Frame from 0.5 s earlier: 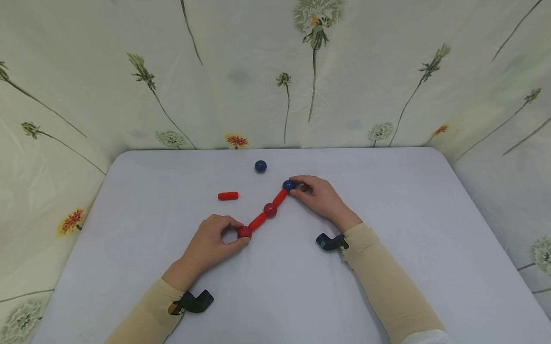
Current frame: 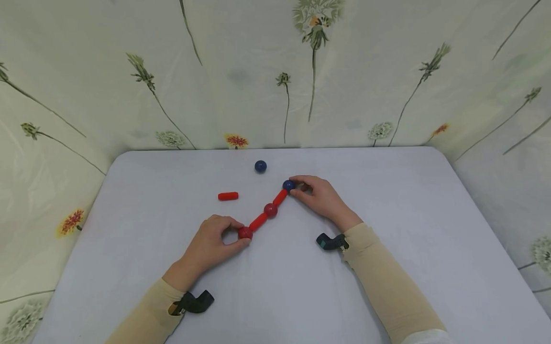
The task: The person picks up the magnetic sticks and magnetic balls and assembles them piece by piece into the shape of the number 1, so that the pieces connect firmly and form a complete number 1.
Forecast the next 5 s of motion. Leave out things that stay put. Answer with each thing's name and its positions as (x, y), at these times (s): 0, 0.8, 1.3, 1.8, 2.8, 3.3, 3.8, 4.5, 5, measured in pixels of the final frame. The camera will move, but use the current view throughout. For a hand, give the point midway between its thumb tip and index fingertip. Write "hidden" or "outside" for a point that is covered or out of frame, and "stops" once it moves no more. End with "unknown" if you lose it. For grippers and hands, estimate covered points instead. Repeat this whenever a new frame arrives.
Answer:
left hand: (258, 232) (258, 232) (258, 231) (258, 231) (259, 231) (259, 230) (259, 230) (253, 219) (240, 196)
right hand: (301, 186) (301, 185) (301, 185) (301, 185) (290, 203) (285, 207) stops

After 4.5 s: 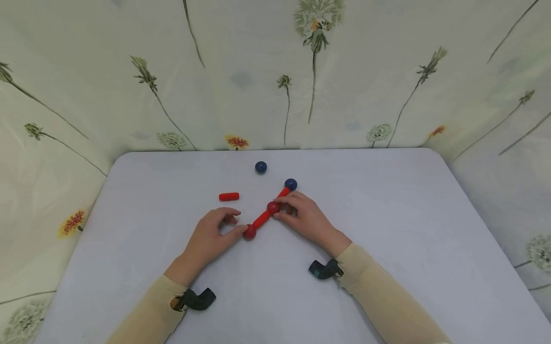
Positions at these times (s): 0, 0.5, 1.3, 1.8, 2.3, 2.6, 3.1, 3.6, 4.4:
red magnetic ball: (249, 232) (252, 230) (258, 228) stops
red magnetic stick: (229, 197) (229, 197) (229, 198) (227, 202) (228, 218) (229, 220) (230, 226) (233, 230) (245, 238)
left hand: (255, 219) (241, 196) (241, 198) (239, 202) (241, 218) (243, 222) (243, 225) (247, 231) (259, 237)

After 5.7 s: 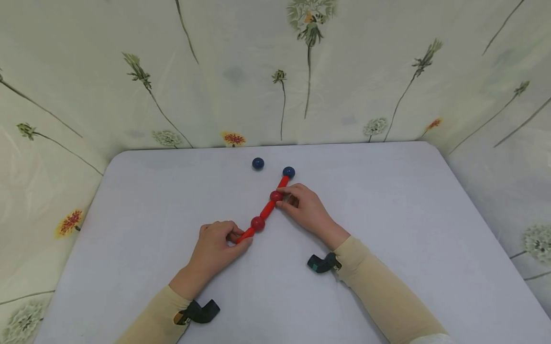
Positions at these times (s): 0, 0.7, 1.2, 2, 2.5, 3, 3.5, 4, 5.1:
blue magnetic ball: (257, 163) (257, 163) (257, 163) (257, 163) (257, 163) (258, 164) (252, 168) (242, 169) (219, 188)
left hand: (258, 235) (259, 235) (256, 225) (259, 180) (265, 168) (274, 167) (270, 170) (257, 170) (234, 187)

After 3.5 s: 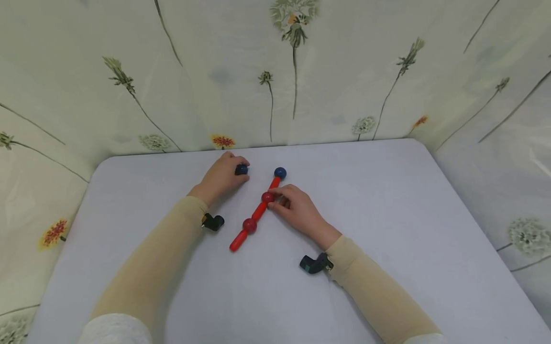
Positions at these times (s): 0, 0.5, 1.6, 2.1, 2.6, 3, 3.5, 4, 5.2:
blue magnetic ball: (242, 170) (231, 172) (208, 191) (204, 200) (199, 215) (204, 227) (211, 238) (216, 247) (225, 254)
left hand: (260, 171) (247, 172) (224, 189) (219, 198) (216, 213) (219, 225) (225, 236) (230, 246) (236, 254)

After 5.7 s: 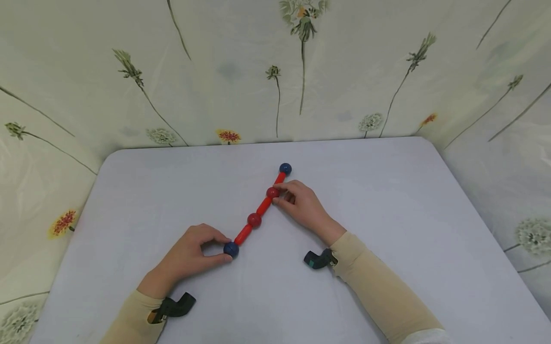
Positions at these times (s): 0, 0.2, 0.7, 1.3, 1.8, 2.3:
red magnetic stick: (244, 234) (245, 235) (248, 238) (256, 245) stops
blue magnetic ball: (231, 249) (233, 251) (238, 254) (250, 264) (256, 262) (256, 262)
blue magnetic ball: (285, 169) (285, 168) (283, 168) (273, 168) (261, 166) (262, 166)
red magnetic ball: (273, 193) (272, 193) (272, 193) (267, 195) (260, 193) (260, 193)
red magnetic stick: (280, 180) (279, 180) (278, 180) (270, 181) (261, 178) (261, 179)
left hand: (243, 249) (245, 251) (249, 254) (262, 265) (267, 263) (266, 261)

